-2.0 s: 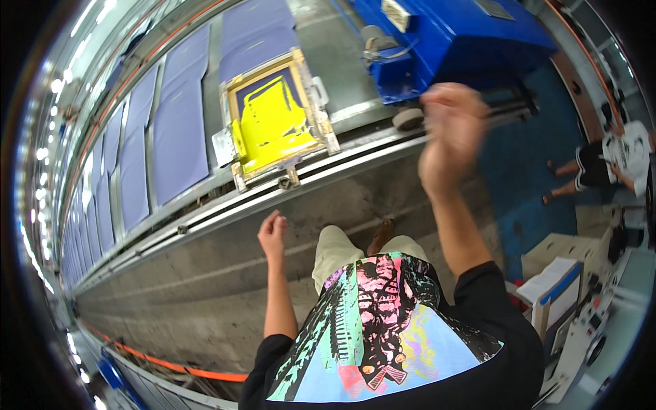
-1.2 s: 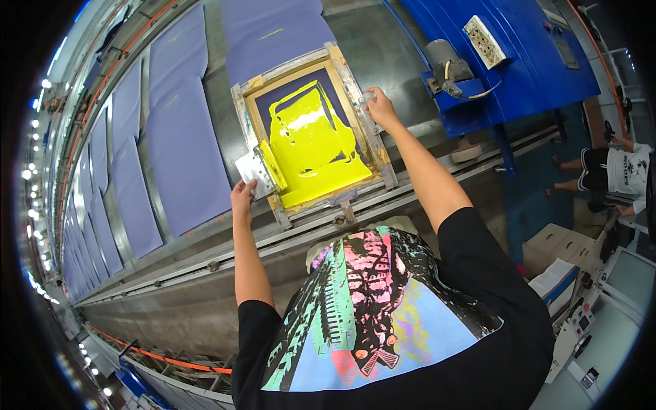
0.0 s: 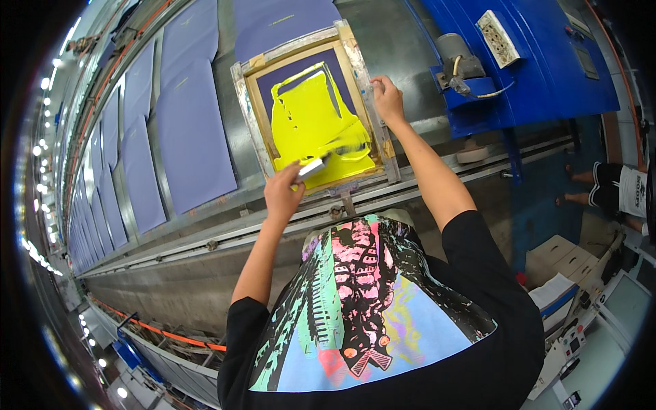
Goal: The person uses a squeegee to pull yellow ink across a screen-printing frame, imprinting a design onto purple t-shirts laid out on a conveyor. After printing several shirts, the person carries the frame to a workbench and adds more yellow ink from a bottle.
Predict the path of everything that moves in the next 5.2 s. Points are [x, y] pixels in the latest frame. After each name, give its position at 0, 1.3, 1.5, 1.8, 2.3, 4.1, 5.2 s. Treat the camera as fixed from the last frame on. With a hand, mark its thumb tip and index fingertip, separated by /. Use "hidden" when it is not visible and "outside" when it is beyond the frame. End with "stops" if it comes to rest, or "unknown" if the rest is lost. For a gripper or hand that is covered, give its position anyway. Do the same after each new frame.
wooden screen-printing frame: [313, 116] [300, 125] [303, 118] [305, 120] [305, 121] [266, 141] [249, 166]
metal-handled squeegee: [310, 168] [285, 77] [303, 106] [314, 154] [298, 83] [281, 195] [264, 217]
left hand: [300, 184]/[300, 170] [271, 89]/[277, 78] [287, 115]/[297, 107] [303, 161]/[312, 153] [281, 93]/[289, 81] [270, 212]/[274, 194] [254, 240]/[254, 222]
right hand: [375, 83]/[373, 81] [362, 90]/[360, 90] [367, 87]/[365, 86] [370, 89]/[368, 88] [369, 89]/[368, 88] [318, 121]/[317, 121] [290, 157]/[290, 154]

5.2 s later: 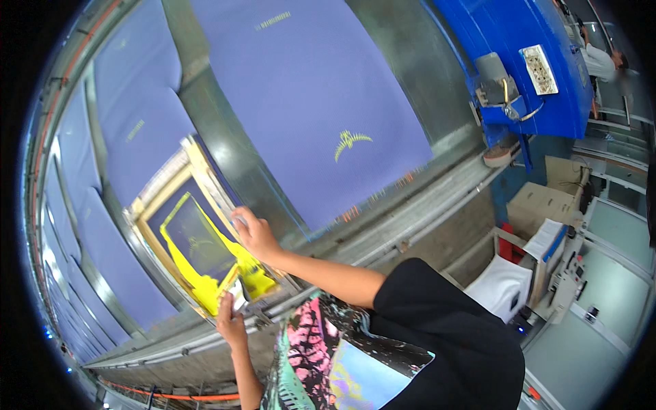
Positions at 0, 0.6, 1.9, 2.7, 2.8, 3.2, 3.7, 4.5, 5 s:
wooden screen-printing frame: [205, 238] [210, 238] [235, 217] [231, 223] [234, 225] [234, 229] [237, 221] stops
metal-handled squeegee: [234, 291] [255, 276] [243, 246] [231, 218] [249, 241] [206, 184] [262, 247] [259, 255] [242, 235]
left hand: [235, 312]/[228, 295] [255, 293]/[256, 278] [243, 261]/[239, 253] [220, 233]/[226, 221] [240, 255]/[246, 245] [199, 203]/[198, 190] [254, 255]/[258, 247] [256, 272]/[254, 255] [233, 249]/[234, 235]
right hand: [237, 223]/[237, 219] [239, 197]/[238, 196] [280, 161]/[278, 157] [282, 178]/[281, 175] [284, 180]/[283, 177] [281, 182]/[280, 179] [286, 174]/[285, 171] stops

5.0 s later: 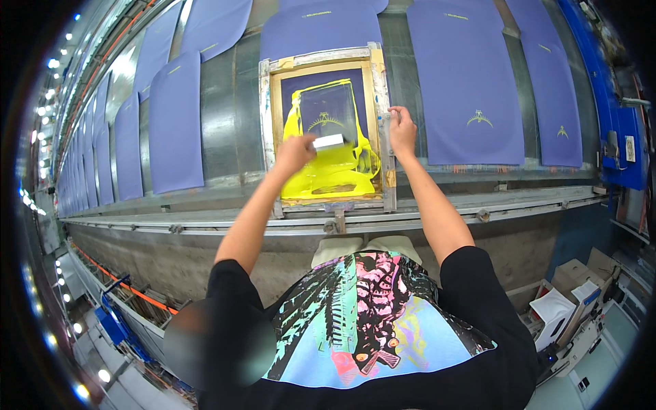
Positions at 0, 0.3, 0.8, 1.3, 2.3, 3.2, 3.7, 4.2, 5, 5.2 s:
wooden screen-printing frame: [327, 130] [320, 126] [325, 135] [341, 129] [280, 131] [310, 145] [310, 143] [313, 137] [296, 127] [302, 138]
metal-handled squeegee: [327, 143] [319, 102] [320, 99] [351, 159] [276, 162] [312, 106] [312, 132] [319, 150] [308, 164] [311, 175]
left hand: [311, 152]/[319, 141] [302, 107]/[312, 99] [304, 109]/[310, 99] [338, 166]/[347, 156] [265, 177]/[272, 161] [297, 114]/[306, 103] [299, 141]/[303, 130] [303, 154]/[315, 150] [295, 179]/[304, 162] [301, 191]/[307, 173]
right hand: [394, 111]/[392, 110] [390, 108]/[387, 106] [391, 117]/[390, 115] [406, 111]/[404, 110] [340, 114]/[338, 112] [377, 132]/[376, 131] [376, 135]/[375, 133] [378, 124]/[378, 123] [362, 113]/[361, 113] [365, 122]/[363, 121]

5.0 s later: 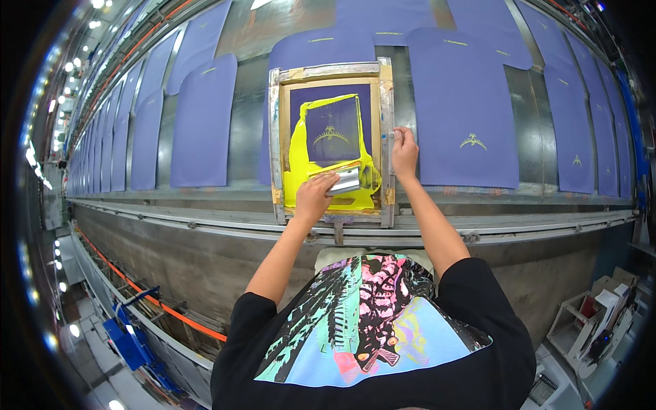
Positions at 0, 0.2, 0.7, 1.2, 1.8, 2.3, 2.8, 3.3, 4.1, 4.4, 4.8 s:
wooden screen-printing frame: [331, 141] [335, 153] [338, 153] [342, 156] [332, 150] [354, 148] [309, 152] [322, 156] [325, 163] [317, 157] [344, 148]
metal-handled squeegee: [341, 179] [343, 191] [341, 163] [343, 182] [338, 159] [366, 185] [321, 189] [327, 171] [326, 138] [323, 138] [352, 181]
left hand: [327, 195]/[338, 178] [331, 208]/[339, 190] [326, 170]/[336, 159] [327, 186]/[339, 180] [321, 162]/[332, 155] [350, 194]/[362, 180] [307, 203]/[318, 187] [311, 182]/[321, 170] [311, 148]/[319, 137] [307, 144]/[317, 137] [336, 193]/[347, 176]
right hand: [399, 131]/[397, 131] [401, 140]/[398, 140] [403, 142]/[401, 141] [408, 147]/[406, 147] [398, 138]/[396, 137] [421, 132]/[419, 132] [372, 141]/[371, 141] [386, 146]/[384, 145] [389, 149]/[388, 149] [381, 141]/[380, 142] [407, 126]/[407, 126]

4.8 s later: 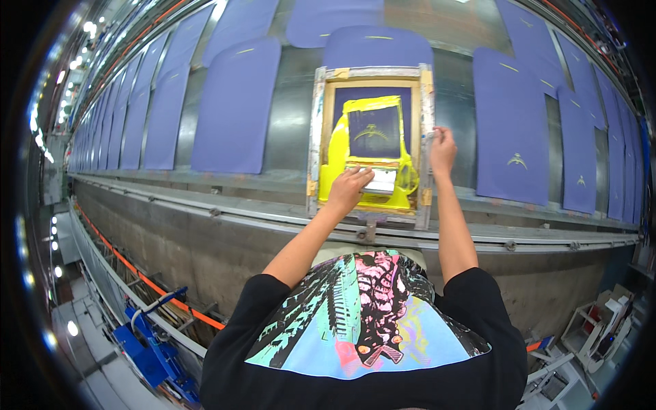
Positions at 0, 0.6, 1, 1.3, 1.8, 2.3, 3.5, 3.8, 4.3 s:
wooden screen-printing frame: [371, 143] [320, 123] [294, 107] [273, 35] [284, 27] [350, 56] [325, 154] [313, 166] [353, 169]
metal-handled squeegee: [377, 178] [330, 171] [290, 191] [276, 46] [285, 51] [355, 32] [318, 198] [308, 226] [341, 118]
left hand: [359, 188]/[372, 173] [311, 184]/[326, 167] [267, 208]/[283, 186] [253, 55]/[268, 41] [268, 55]/[281, 48] [329, 35]/[345, 26] [302, 215]/[315, 195] [290, 243]/[302, 225] [319, 128]/[329, 114]
right hand: [437, 131]/[436, 131] [400, 116]/[398, 116] [396, 93]/[394, 93] [364, 16]/[365, 20] [370, 13]/[369, 16] [445, 57]/[442, 58] [389, 137]/[387, 134] [375, 142]/[373, 140] [420, 154]/[417, 153]

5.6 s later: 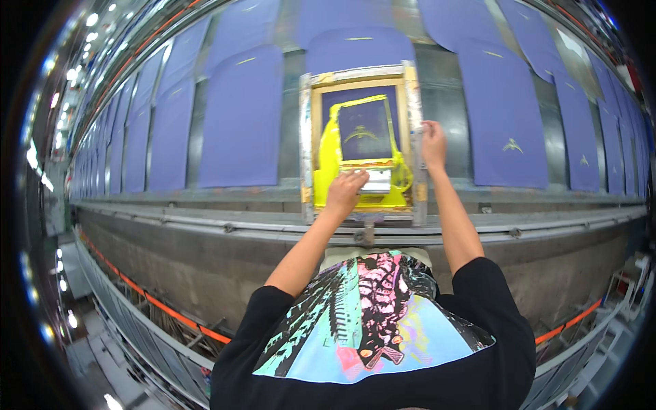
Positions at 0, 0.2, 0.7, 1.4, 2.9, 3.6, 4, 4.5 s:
wooden screen-printing frame: [362, 143] [352, 137] [346, 121] [330, 130] [322, 150] [296, 149] [298, 143] [298, 135]
metal-handled squeegee: [372, 179] [365, 178] [349, 166] [333, 133] [328, 184] [304, 185] [305, 175] [304, 135]
left hand: [357, 187]/[368, 175] [350, 191]/[361, 175] [334, 177]/[344, 163] [316, 142]/[325, 132] [316, 196]/[324, 181] [295, 201]/[299, 183] [291, 183]/[300, 171] [288, 140]/[299, 133]
right hand: [426, 124]/[425, 122] [423, 125]/[421, 125] [406, 113]/[404, 110] [394, 117]/[392, 118] [389, 128]/[388, 127] [362, 126]/[361, 126] [370, 119]/[368, 119] [376, 110]/[374, 111]

